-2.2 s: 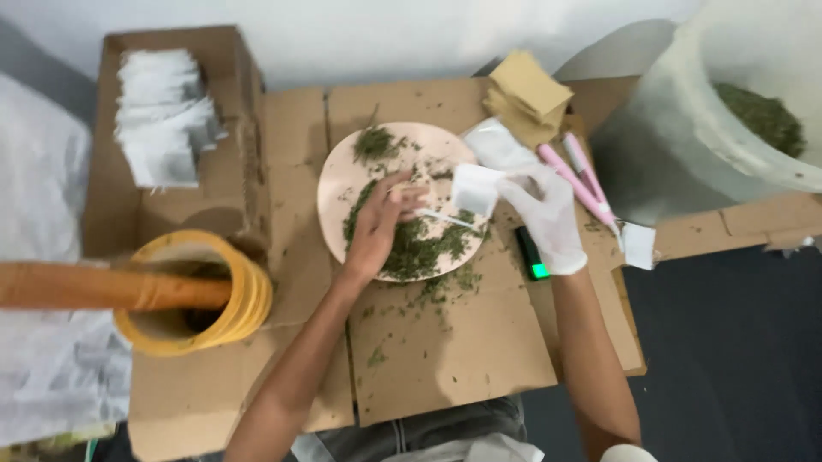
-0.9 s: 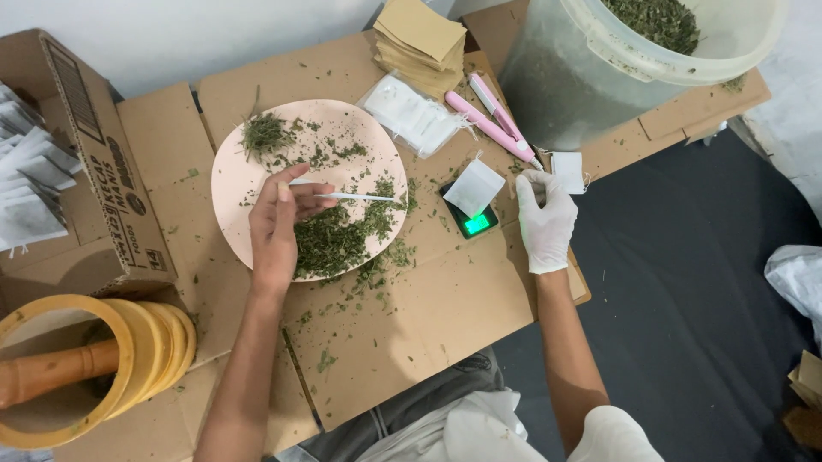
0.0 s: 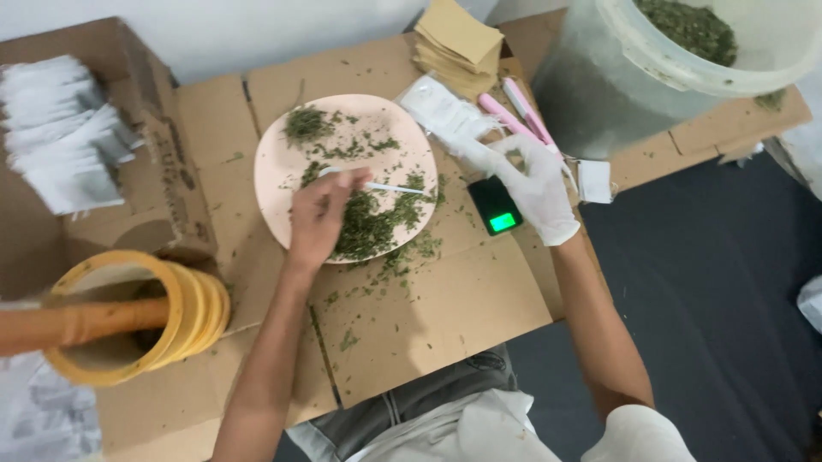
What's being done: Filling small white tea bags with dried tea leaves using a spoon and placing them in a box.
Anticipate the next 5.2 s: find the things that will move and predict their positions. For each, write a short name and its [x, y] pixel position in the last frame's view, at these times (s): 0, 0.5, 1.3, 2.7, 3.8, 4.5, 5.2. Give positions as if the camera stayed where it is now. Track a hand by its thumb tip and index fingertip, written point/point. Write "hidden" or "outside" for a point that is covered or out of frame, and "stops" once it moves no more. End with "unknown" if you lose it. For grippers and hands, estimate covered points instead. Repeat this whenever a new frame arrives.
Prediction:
filled white tea bag: [473, 153] [364, 178] [71, 199] [69, 174] stops
left hand: [345, 175]/[366, 166] [347, 182]/[351, 180] [269, 197]/[274, 207] [339, 202]/[332, 208] [346, 187]/[347, 170] stops
right hand: [485, 155]/[490, 160] [374, 187]/[378, 175] [82, 186]/[75, 187] [21, 145]/[53, 134] [494, 119]/[481, 126] [469, 139]/[479, 133] [502, 113]/[495, 115]

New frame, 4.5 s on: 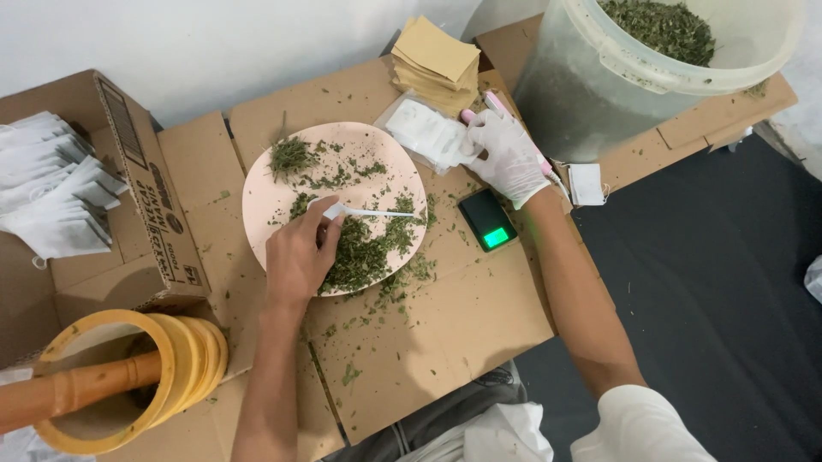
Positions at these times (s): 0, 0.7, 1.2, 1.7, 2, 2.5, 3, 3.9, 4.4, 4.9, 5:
white drawstring tea bag: hidden [473, 144] [359, 206] [353, 217] [347, 231] [346, 226] [349, 227] [348, 225] [350, 226] [348, 236] [351, 236]
left hand: [336, 219]/[336, 201] [338, 220]/[336, 202] [345, 226]/[348, 219] [346, 223]/[342, 204] [338, 217]/[351, 216] [353, 224]/[351, 219] [341, 227]/[352, 196] [349, 224]/[348, 208] [301, 225]/[358, 196] [341, 212]/[347, 207] [348, 218]/[349, 212]
right hand: [459, 156]/[468, 151] [489, 131]/[483, 134] [375, 199]/[376, 202] [369, 211]/[367, 201] [365, 225]/[363, 208] [357, 234]/[361, 222] [360, 225]/[362, 218] [363, 225]/[365, 217] [364, 219]/[359, 214] [356, 258]/[349, 234] [355, 256]/[346, 234]

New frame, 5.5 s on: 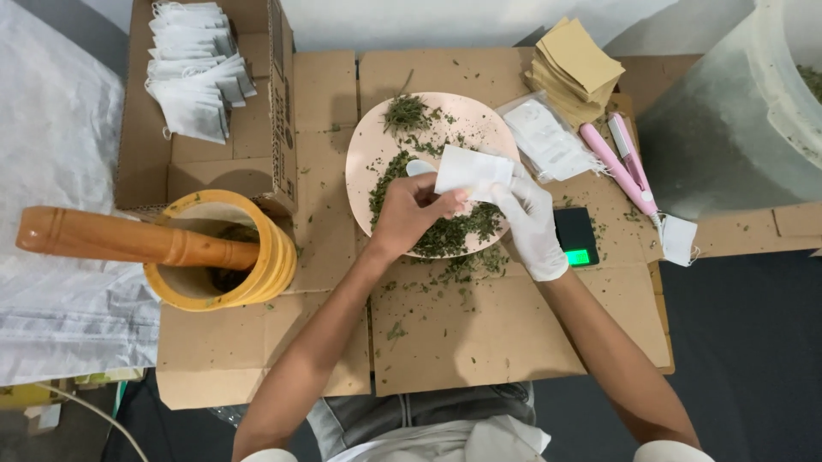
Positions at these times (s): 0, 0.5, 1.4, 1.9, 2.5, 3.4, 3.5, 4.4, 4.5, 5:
white plastic spoon: [424, 169] [424, 169] [424, 169] [424, 169] [445, 180] [469, 192] [469, 192] [479, 193] [467, 205] [510, 175]
white drawstring tea bag: [474, 175] [467, 204] [472, 175] [466, 205] [471, 201] [439, 185] [430, 180] [411, 168] stops
left hand: [461, 194]/[464, 184] [447, 179]/[461, 189] [466, 209]/[473, 204] [457, 183]/[470, 190] [485, 238]/[481, 181] [454, 200]/[451, 162] [447, 193]/[444, 152] [432, 175]/[418, 139] stops
right hand: [489, 179]/[472, 177] [482, 197]/[464, 198] [489, 192]/[461, 192] [498, 196]/[463, 177] [491, 199]/[476, 170] [474, 197]/[478, 182] [471, 210]/[477, 195] [505, 179]/[504, 177] [491, 188]/[488, 186] [540, 159]/[530, 166]

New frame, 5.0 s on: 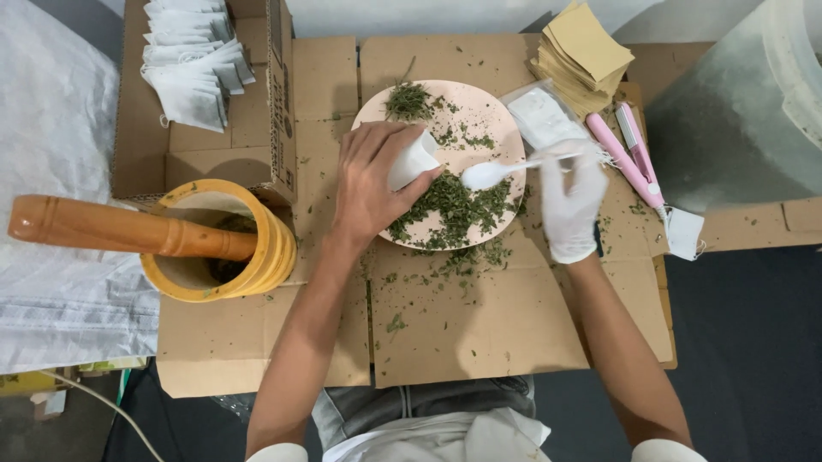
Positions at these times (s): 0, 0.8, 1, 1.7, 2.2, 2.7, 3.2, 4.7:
white plastic spoon: [514, 167] [504, 159] [487, 175] [501, 183] [521, 164] [524, 168] [488, 193] [513, 167]
white drawstring tea bag: [414, 160] [418, 159] [418, 158] [420, 161] [428, 167] [455, 187] [450, 182] [448, 171]
left hand: [437, 169]/[421, 130] [437, 174]/[426, 128] [436, 175]/[425, 129] [438, 178]/[427, 128] [442, 187]/[436, 136] [469, 208]/[464, 160] [467, 204]/[465, 161] [457, 188]/[452, 151]
right hand: [545, 151]/[534, 158] [529, 157]/[524, 155] [500, 170]/[492, 169] [522, 163]/[517, 169] [551, 144]/[541, 156] [559, 146]/[550, 158] [501, 200]/[500, 201] [557, 163]/[545, 165]

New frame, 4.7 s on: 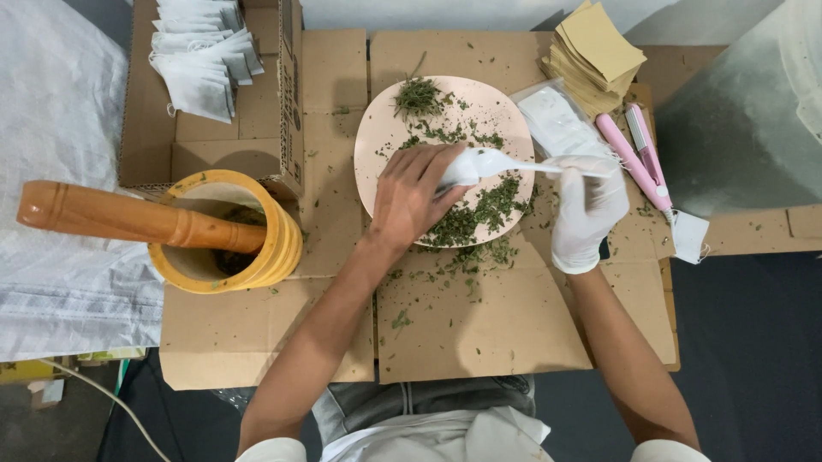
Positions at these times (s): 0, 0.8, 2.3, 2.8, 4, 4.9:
white plastic spoon: [527, 166] [462, 186] [504, 170] [535, 163] [533, 188] [458, 187]
white drawstring tea bag: [459, 168] [406, 137] [424, 148] [454, 180] [465, 189] [402, 141]
left hand: [466, 185]/[463, 148] [423, 145]/[399, 104] [440, 163]/[423, 114] [467, 199]/[467, 153] [479, 203]/[478, 162] [431, 145]/[400, 102]
right hand: [570, 162]/[558, 164] [491, 182]/[483, 177] [538, 158]/[532, 161] [575, 151]/[564, 158] [567, 196]/[557, 193] [485, 187]/[474, 186]

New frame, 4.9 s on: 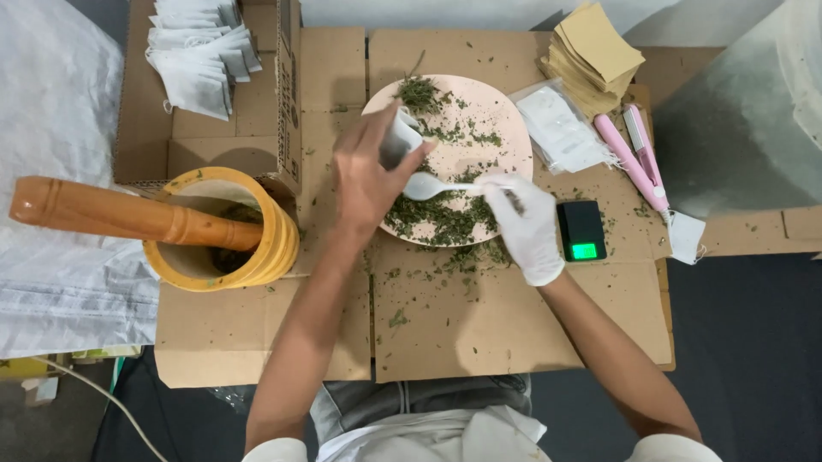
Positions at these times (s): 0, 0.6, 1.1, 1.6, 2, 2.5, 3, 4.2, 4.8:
white plastic spoon: [457, 186] [464, 189] [529, 157] [523, 170] [520, 177] [525, 178] [504, 183] [429, 157] [429, 157]
white drawstring tea bag: [401, 140] [403, 141] [429, 157] [456, 181] [457, 180] [456, 179] [450, 184] [451, 176] [489, 179]
left hand: [430, 144]/[399, 100] [434, 148]/[403, 104] [453, 175]/[436, 126] [471, 197]/[468, 153] [473, 195]/[463, 151] [475, 194]/[463, 150] [471, 193]/[464, 153] [482, 188]/[458, 140] [474, 169]/[480, 168]
right hand: [484, 186]/[473, 185] [488, 183]/[477, 182] [571, 145]/[561, 147] [568, 155]/[547, 162] [556, 175]/[541, 178] [560, 181]/[546, 179] [534, 183]/[523, 189] [452, 205]/[462, 196] [507, 179]/[507, 184]

